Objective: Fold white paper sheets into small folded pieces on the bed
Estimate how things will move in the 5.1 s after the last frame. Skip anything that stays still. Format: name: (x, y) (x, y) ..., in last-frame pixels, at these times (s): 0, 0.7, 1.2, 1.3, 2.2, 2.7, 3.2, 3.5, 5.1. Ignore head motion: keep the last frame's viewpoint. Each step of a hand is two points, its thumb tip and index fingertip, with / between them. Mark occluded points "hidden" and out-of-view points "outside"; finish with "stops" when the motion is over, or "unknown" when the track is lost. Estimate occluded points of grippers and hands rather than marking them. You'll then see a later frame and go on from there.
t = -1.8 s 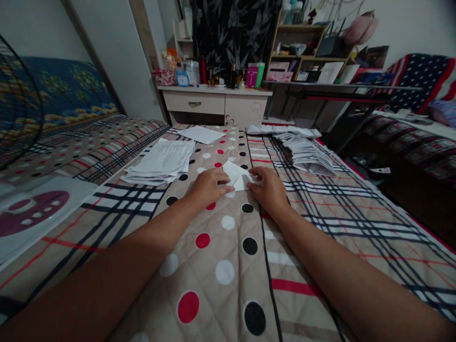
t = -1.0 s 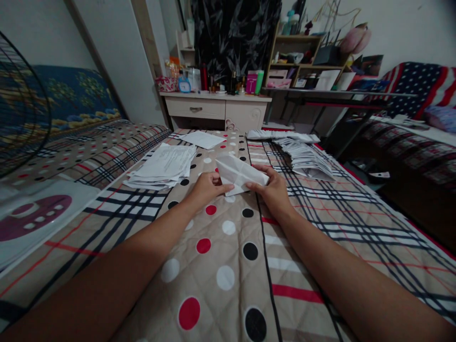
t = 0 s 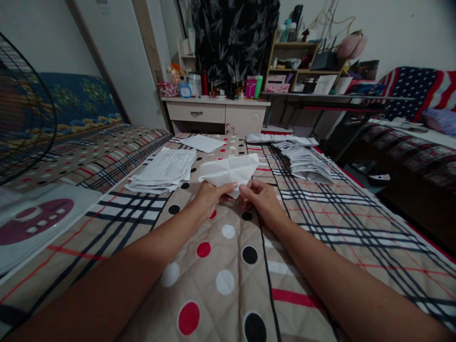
folded white paper sheet: (230, 172) (234, 174) (233, 180) (235, 185) (236, 192) (236, 194) (236, 193) (236, 191) (233, 188)
left hand: (242, 186)/(236, 180) (224, 167)/(221, 179) (234, 182)/(227, 178) (234, 186)/(228, 183) (228, 196)/(228, 180) (229, 195)/(228, 193) (228, 196)/(226, 178) (228, 196)/(222, 173) unknown
right hand: (240, 184)/(244, 195) (234, 192)/(238, 203) (237, 188)/(242, 194) (240, 187)/(244, 187) (244, 196)/(246, 179) (250, 195)/(245, 194) (246, 194)/(251, 178) (246, 194)/(250, 175) (250, 188)/(249, 190)

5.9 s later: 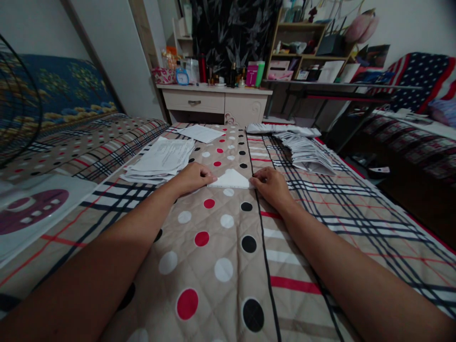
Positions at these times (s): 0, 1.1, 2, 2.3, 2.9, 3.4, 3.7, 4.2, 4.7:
left hand: (217, 180)/(206, 186) (228, 182)/(225, 182) (222, 188)/(219, 184) (222, 187)/(226, 183) (229, 187)/(230, 183) (226, 185)/(230, 184) (229, 179)/(230, 179) (230, 180)/(230, 181) (217, 171)/(219, 171)
right hand: (253, 179)/(254, 182) (254, 182)/(248, 181) (253, 182)/(255, 168) (261, 182)/(255, 171) (249, 185)/(240, 181) (246, 186)/(240, 181) (240, 179)/(237, 181) (243, 180)/(239, 182) (253, 174)/(248, 175)

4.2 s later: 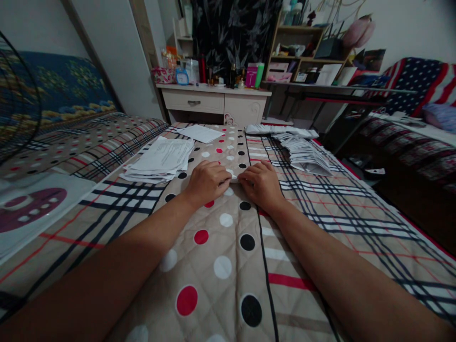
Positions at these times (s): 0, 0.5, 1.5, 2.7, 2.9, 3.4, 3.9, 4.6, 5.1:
folded white paper sheet: (233, 177) (233, 174) (233, 181) (232, 186) (230, 183) (231, 177) (222, 176) (221, 178) (226, 171)
left hand: (229, 179)/(229, 180) (217, 171)/(219, 171) (218, 170)/(213, 173) (223, 177)/(224, 176) (217, 174)/(219, 174) (211, 157)/(207, 161) (226, 164)/(219, 167) (225, 159)/(217, 162) (221, 156)/(219, 166)
right hand: (242, 180)/(238, 181) (252, 174)/(247, 174) (253, 173)/(252, 175) (242, 180)/(241, 181) (245, 179)/(242, 178) (246, 176)/(246, 177) (232, 184)/(238, 186) (231, 185)/(239, 186) (236, 179)/(243, 183)

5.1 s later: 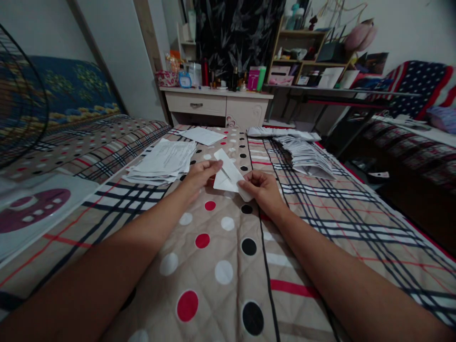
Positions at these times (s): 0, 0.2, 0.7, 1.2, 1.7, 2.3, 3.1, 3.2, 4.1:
folded white paper sheet: (227, 174) (228, 176) (231, 183) (238, 188) (243, 183) (240, 171) (236, 184) stops
left hand: (223, 159)/(220, 169) (232, 169)/(226, 175) (231, 171)/(227, 177) (234, 182)/(236, 153) (235, 178)/(239, 179) (235, 183)/(232, 184) (237, 174)/(235, 180) (237, 175)/(234, 184) (244, 187)/(239, 181)
right hand: (237, 182)/(245, 186) (238, 180)/(244, 187) (236, 181)/(241, 189) (241, 184)/(243, 188) (245, 178)/(248, 185) (251, 177)/(255, 183) (240, 178)/(246, 185) (242, 176)/(245, 183) (243, 176)/(248, 183)

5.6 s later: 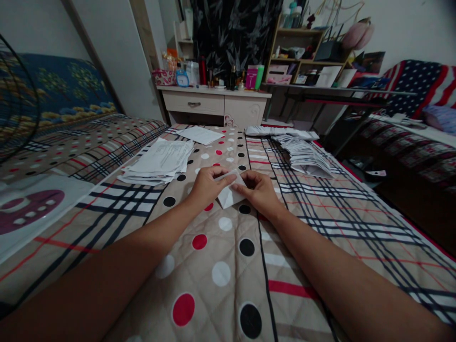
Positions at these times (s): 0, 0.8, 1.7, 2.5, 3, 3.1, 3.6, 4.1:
folded white paper sheet: (230, 191) (239, 182) (240, 190) (230, 188) (231, 181) (231, 178) (222, 189) (233, 175)
left hand: (238, 176)/(235, 178) (235, 187)/(240, 165) (237, 177)/(245, 171) (235, 171)/(231, 175) (226, 172)/(228, 170) (225, 173)/(222, 175) (226, 167)/(232, 171) (240, 183)/(234, 162)
right hand: (231, 185)/(238, 186) (242, 177)/(246, 181) (239, 173)/(244, 182) (231, 180)/(239, 185) (233, 182)/(232, 178) (233, 184)/(230, 176) (234, 179)/(235, 184) (240, 173)/(247, 179)

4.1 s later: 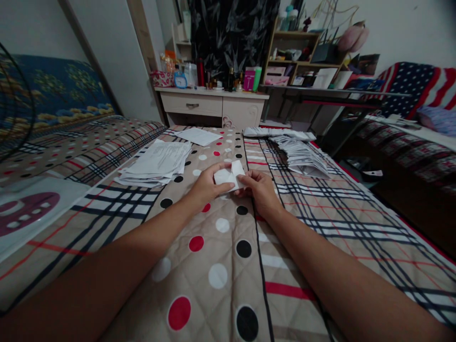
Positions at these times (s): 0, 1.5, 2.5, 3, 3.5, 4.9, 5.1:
folded white paper sheet: (230, 177) (230, 188) (231, 188) (233, 191) (230, 190) stops
left hand: (237, 184)/(232, 163) (235, 177)/(237, 176) (232, 177)/(232, 175) (233, 178)/(237, 175) (232, 175)/(227, 183) (229, 190)/(226, 182) (232, 205)/(227, 186)
right hand: (237, 174)/(244, 180) (228, 183)/(241, 189) (236, 176)/(242, 175) (240, 176)/(242, 177) (233, 177)/(236, 181) (235, 186)/(239, 187) (232, 189)/(238, 185)

